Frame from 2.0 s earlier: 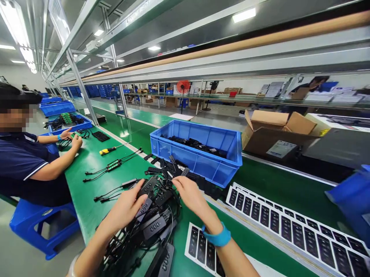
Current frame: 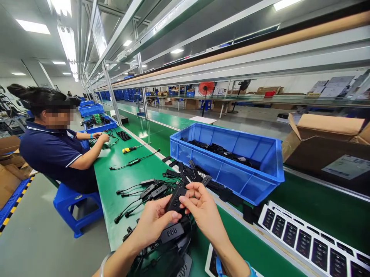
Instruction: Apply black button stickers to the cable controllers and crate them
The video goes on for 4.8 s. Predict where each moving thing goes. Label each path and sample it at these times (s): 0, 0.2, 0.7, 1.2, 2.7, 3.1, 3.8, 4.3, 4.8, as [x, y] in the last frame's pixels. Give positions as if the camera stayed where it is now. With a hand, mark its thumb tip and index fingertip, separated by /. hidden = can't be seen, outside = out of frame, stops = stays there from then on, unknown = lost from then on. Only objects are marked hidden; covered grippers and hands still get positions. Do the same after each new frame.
black cable controller: [134, 162] [134, 162] [134, 162] [142, 165] [175, 209] hidden hidden hidden hidden
black controller cover: hidden hidden hidden [209, 184] [172, 206] hidden hidden hidden hidden
black cable controller: hidden hidden hidden hidden [185, 276] [185, 276] [185, 276] outside outside
left hand: [182, 214]/[186, 203] [176, 212]/[182, 209] [148, 178]/[144, 166] [144, 168]/[142, 164] [169, 216]/[172, 210] [178, 224]/[179, 203] outside [171, 269]/[165, 270] outside
right hand: [181, 194]/[185, 188] [183, 191]/[179, 197] [205, 189]/[204, 180] [208, 187]/[205, 184] [175, 192]/[173, 206] [260, 272]/[254, 251] outside outside outside

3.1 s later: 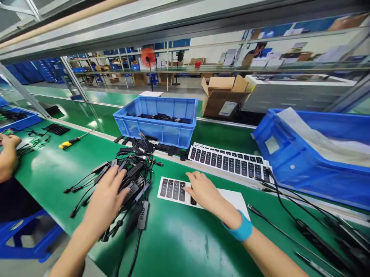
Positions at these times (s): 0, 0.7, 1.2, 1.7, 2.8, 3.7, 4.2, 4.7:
black cable controller: [143, 215] [143, 215] [142, 217] [190, 204] [197, 218] stops
black button sticker: [193, 199] [199, 223] [219, 215] [220, 202] [198, 217] stops
left hand: [127, 186]/[126, 171] [182, 255]/[185, 221] [132, 219]/[128, 223] [200, 222]/[196, 200] [208, 235]/[203, 215] [207, 230]/[204, 216] [208, 231]/[204, 217] [212, 237]/[206, 228]
right hand: [186, 185]/[184, 176] [201, 219]/[197, 213] [229, 215]/[229, 214] [229, 198]/[230, 196] [197, 211]/[198, 207] [197, 211]/[198, 207] [196, 211]/[197, 206] [188, 227]/[193, 196]

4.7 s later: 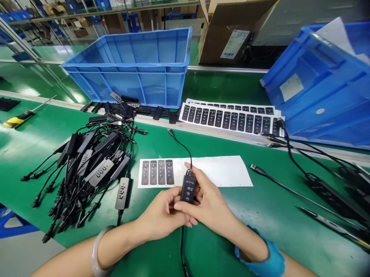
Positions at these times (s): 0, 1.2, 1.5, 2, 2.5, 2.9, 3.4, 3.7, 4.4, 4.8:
black cable controller: [188, 189] [289, 168] stops
black cable controller: [123, 193] [123, 193] [123, 193] [127, 189] [159, 158] [178, 181] [184, 186] stops
black button sticker: [169, 172] [169, 172] [170, 175] [189, 171] [202, 162] [192, 181] [185, 187] stops
left hand: [207, 218]/[198, 203] [152, 198]/[162, 183] [151, 197]/[162, 184] [119, 203]/[119, 183] [163, 165]/[159, 163] [189, 204]/[188, 176] [192, 208]/[191, 184] [192, 207]/[192, 184] [190, 206]/[192, 184] [189, 206]/[193, 184]
right hand: [176, 203]/[183, 165] [189, 171]/[185, 162] [171, 169]/[170, 170] [201, 167]/[202, 165] [216, 157]/[216, 157] [197, 167]/[197, 169] [186, 175]/[190, 174] stops

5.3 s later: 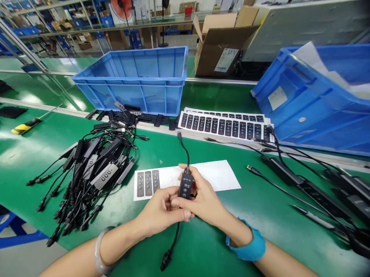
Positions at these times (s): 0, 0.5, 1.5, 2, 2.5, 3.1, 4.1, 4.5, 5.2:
black cable controller: [186, 187] [181, 191] [254, 173] [254, 173] [254, 173] [254, 173] [254, 173] [254, 173] hidden
black button sticker: [186, 187] [182, 187] [254, 172] [254, 172] [254, 172] [254, 172] [254, 172] [254, 172] hidden
black cable controller: hidden hidden hidden [89, 145] [172, 183] [175, 186] [175, 186] [176, 186] [232, 177]
black button sticker: [156, 182] [156, 182] [153, 190] [181, 170] [180, 183] [175, 187] [175, 187] [176, 186] [233, 177]
white sticker backing sheet: [187, 178] [187, 178] [183, 185] [179, 184] [179, 184] [179, 184] [179, 184] [179, 184] [180, 180]
left hand: [199, 214]/[195, 203] [189, 195]/[190, 204] [123, 199]/[138, 188] [91, 145]/[107, 146] [181, 206]/[180, 180] [183, 207]/[181, 182] [184, 202]/[181, 184] [184, 201]/[184, 202] [184, 230]/[186, 196]
right hand: [173, 200]/[179, 169] [178, 187]/[176, 167] [162, 184]/[163, 189] [192, 167]/[190, 164] [178, 173]/[182, 168] [173, 177]/[176, 173] [173, 178]/[178, 166] [170, 180]/[172, 174] [206, 165]/[201, 159]

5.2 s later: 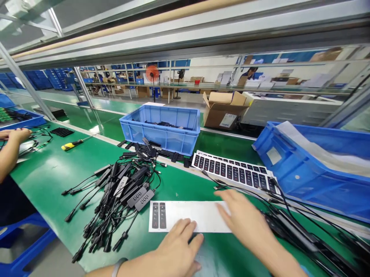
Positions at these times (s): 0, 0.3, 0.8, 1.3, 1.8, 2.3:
black cable controller: [246, 220] [267, 220] stops
black button sticker: [246, 219] [267, 219] stops
black cable controller: [145, 200] [145, 200] [145, 200] [146, 190] [174, 190] [192, 216]
black button sticker: [162, 215] [162, 215] [166, 223] [204, 204] [206, 207] [195, 216]
white sticker backing sheet: [197, 216] [206, 221] [205, 221] [200, 224] stops
left hand: [202, 273]/[203, 234] [202, 269]/[212, 243] outside/[213, 253] [140, 196]/[142, 192] [185, 204]/[181, 187] [204, 235]/[198, 212]
right hand: [221, 204]/[216, 197] [167, 219]/[167, 204] [167, 221]/[161, 225] [209, 199]/[209, 199] [212, 198]/[210, 199] [195, 208]/[196, 206]

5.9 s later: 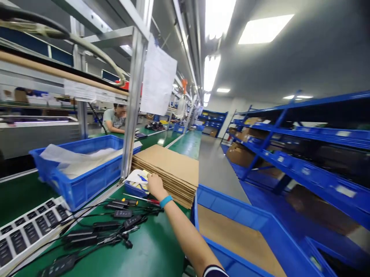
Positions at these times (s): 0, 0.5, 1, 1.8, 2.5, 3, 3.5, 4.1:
blue tweezers: [142, 178] [154, 171] outside outside outside outside outside hidden
right hand: [146, 183]/[147, 178] [154, 173]/[148, 171] outside outside outside outside unknown

